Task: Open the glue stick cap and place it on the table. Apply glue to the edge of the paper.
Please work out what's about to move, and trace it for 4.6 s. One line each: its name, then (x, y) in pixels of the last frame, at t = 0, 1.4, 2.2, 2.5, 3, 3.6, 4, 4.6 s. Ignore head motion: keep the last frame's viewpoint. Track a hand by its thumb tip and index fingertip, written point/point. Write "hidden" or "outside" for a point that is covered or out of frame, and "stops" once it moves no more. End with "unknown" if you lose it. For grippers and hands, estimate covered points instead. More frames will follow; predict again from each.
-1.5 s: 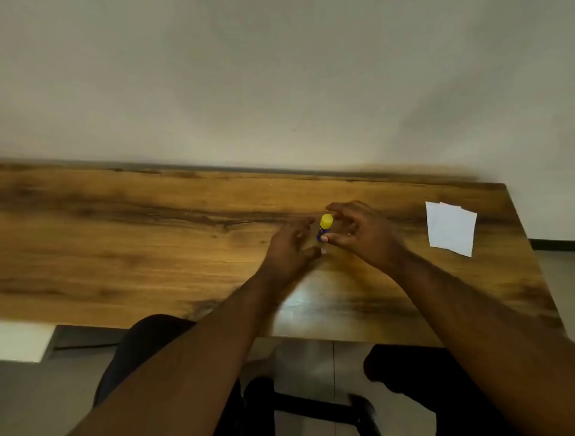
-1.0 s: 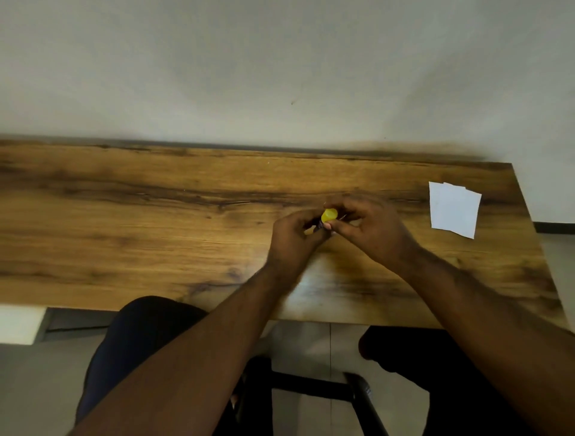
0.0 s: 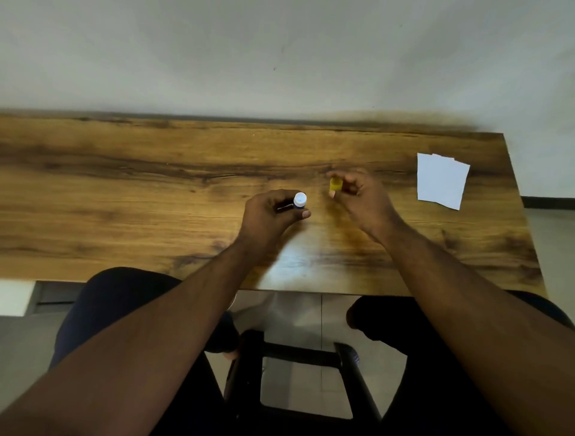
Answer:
blue glue stick: (298, 202) (388, 174) (400, 173) (396, 168) (393, 181) (384, 167) (392, 163) (401, 160)
left hand: (305, 215)/(302, 195) (399, 183)/(393, 169) (406, 180)/(414, 158) (401, 175)/(409, 151) (403, 187)/(405, 171) (391, 163)/(400, 150) (400, 160)/(410, 147) (406, 158)/(426, 145)
right hand: (329, 194)/(326, 174) (393, 202)/(385, 189) (408, 181)/(379, 186) (403, 190)/(386, 178) (394, 185)/(368, 194) (392, 191)/(372, 184) (397, 180)/(371, 184) (407, 174)/(379, 193)

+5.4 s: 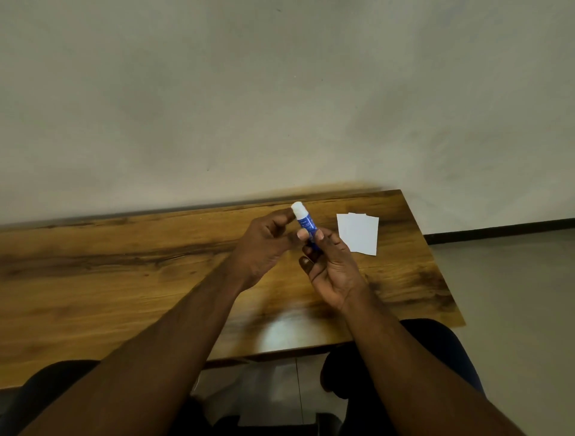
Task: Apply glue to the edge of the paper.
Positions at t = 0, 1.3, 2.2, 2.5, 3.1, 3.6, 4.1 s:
blue glue stick: (306, 223) (372, 215) (341, 236) (329, 248) (292, 260) (286, 263) (286, 265)
white paper sheet: (362, 235) (354, 235) (304, 284) (303, 285) (301, 293) stops
left hand: (306, 231)/(308, 214) (353, 243)/(353, 233) (293, 309)/(293, 294) (289, 306)/(291, 291) stops
right hand: (313, 233)/(308, 228) (361, 225)/(372, 211) (342, 240)/(338, 223) (318, 248)/(321, 249) (285, 269)/(285, 257) (281, 272)/(278, 259) (282, 274)/(279, 265)

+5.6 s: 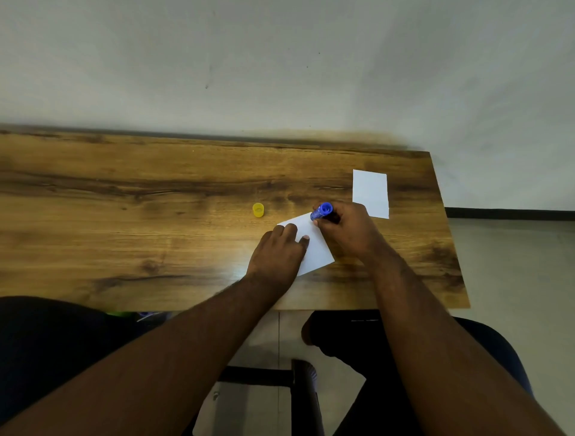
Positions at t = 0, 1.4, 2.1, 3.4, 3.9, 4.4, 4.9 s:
blue glue stick: (322, 211) (348, 235) (327, 226) (335, 244) (298, 260) (287, 264) (313, 241)
white paper sheet: (307, 244) (304, 246) (296, 244) (294, 247) (289, 242) stops
left hand: (298, 253)/(306, 225) (312, 238)/(298, 240) (295, 262)/(303, 240) (282, 250)/(300, 241) (290, 246)/(289, 238) (290, 241)/(284, 241) (287, 247)/(288, 235)
right hand: (315, 218)/(314, 209) (336, 242)/(339, 225) (322, 234)/(322, 219) (327, 251)/(328, 234) (294, 267)/(292, 255) (284, 272)/(282, 264) (309, 250)/(306, 241)

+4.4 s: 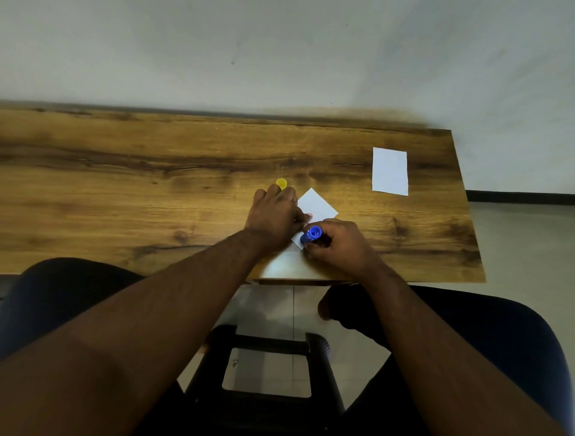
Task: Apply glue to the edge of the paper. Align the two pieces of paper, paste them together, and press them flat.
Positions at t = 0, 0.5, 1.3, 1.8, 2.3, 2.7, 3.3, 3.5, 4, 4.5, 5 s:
blue glue stick: (312, 235) (336, 213) (364, 196) (368, 171) (351, 175) stops
white paper sheet: (312, 214) (309, 218) (313, 216) (313, 217) (314, 218) (313, 223) (310, 226) (308, 225) (306, 230) stops
white paper sheet: (390, 171) (390, 171) (390, 171) (390, 171) (390, 171) (391, 170) (382, 205) (351, 217) (307, 234) (307, 224) (307, 226)
left hand: (313, 215)/(306, 215) (310, 220)/(310, 210) (308, 219)/(311, 213) (299, 232)/(315, 221) (315, 221)/(321, 211) (300, 231)/(311, 224) (309, 224)/(308, 217) (313, 213)/(308, 225) (301, 227)/(297, 228) (300, 213)/(294, 214) (297, 216)/(293, 217)
right hand: (308, 243)/(305, 236) (332, 223)/(328, 214) (358, 204)/(375, 199) (353, 173)/(360, 162) (344, 184)/(351, 174) (374, 198)/(392, 173) (378, 217)/(382, 214) (358, 230)/(362, 221) (336, 215)/(342, 209) (330, 202)/(330, 198) (326, 204)/(327, 196)

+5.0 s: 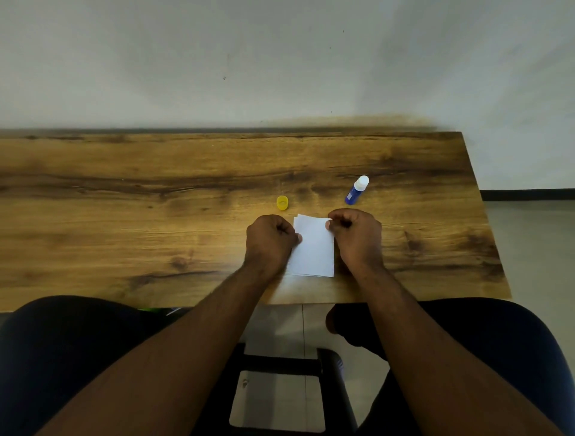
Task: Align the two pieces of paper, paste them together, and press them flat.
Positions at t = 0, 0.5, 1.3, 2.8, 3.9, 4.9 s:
white paper sheet: (311, 245) (309, 253) (310, 257) (308, 266) (300, 224) (303, 230)
white paper sheet: (312, 246) (310, 253) (311, 259) (307, 269) (299, 226) (303, 232)
left hand: (300, 236)/(296, 237) (296, 242)/(296, 241) (298, 247)/(290, 231) (289, 271)/(290, 261) (284, 221)/(266, 201) (280, 227)/(277, 228)
right hand: (331, 220)/(331, 211) (320, 232)/(323, 224) (320, 236)/(324, 221) (311, 253)/(315, 225) (322, 225)/(325, 221) (324, 229)/(327, 226)

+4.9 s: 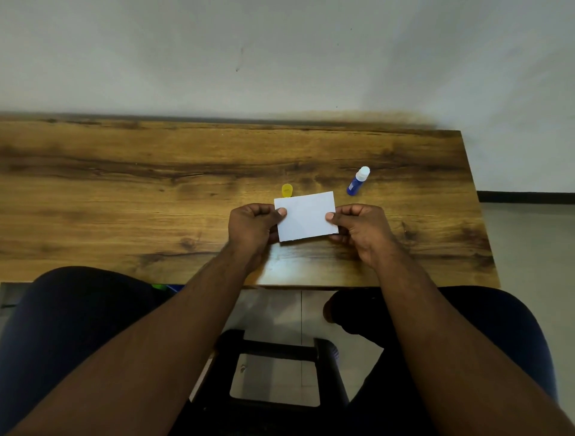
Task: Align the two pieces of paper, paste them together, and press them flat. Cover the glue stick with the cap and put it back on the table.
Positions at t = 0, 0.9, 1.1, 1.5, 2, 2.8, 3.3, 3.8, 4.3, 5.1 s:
blue glue stick: (358, 181) (358, 181) (358, 181) (358, 181) (358, 181) (358, 181) (360, 179) (341, 179) (337, 147) (336, 138)
white paper sheet: (306, 217) (309, 221) (310, 222) (310, 225) (303, 225) (316, 228) stops
white paper sheet: (306, 217) (309, 221) (310, 222) (310, 225) (303, 225) (316, 228) stops
left hand: (285, 212)/(282, 213) (288, 215)/(283, 220) (288, 217)/(282, 222) (297, 239)/(296, 222) (292, 240)/(293, 226) (301, 218)/(302, 207) (342, 194)/(333, 177) (340, 181)/(342, 158) (330, 141)/(345, 139) (343, 148)/(330, 132)
right hand: (326, 216)/(329, 213) (329, 220)/(332, 216) (329, 220)/(333, 216) (328, 224)/(332, 217) (304, 232)/(315, 204) (359, 210)/(356, 207) (349, 185)/(352, 185) (329, 193)/(328, 187) (345, 177)/(326, 174) (330, 176)/(340, 154)

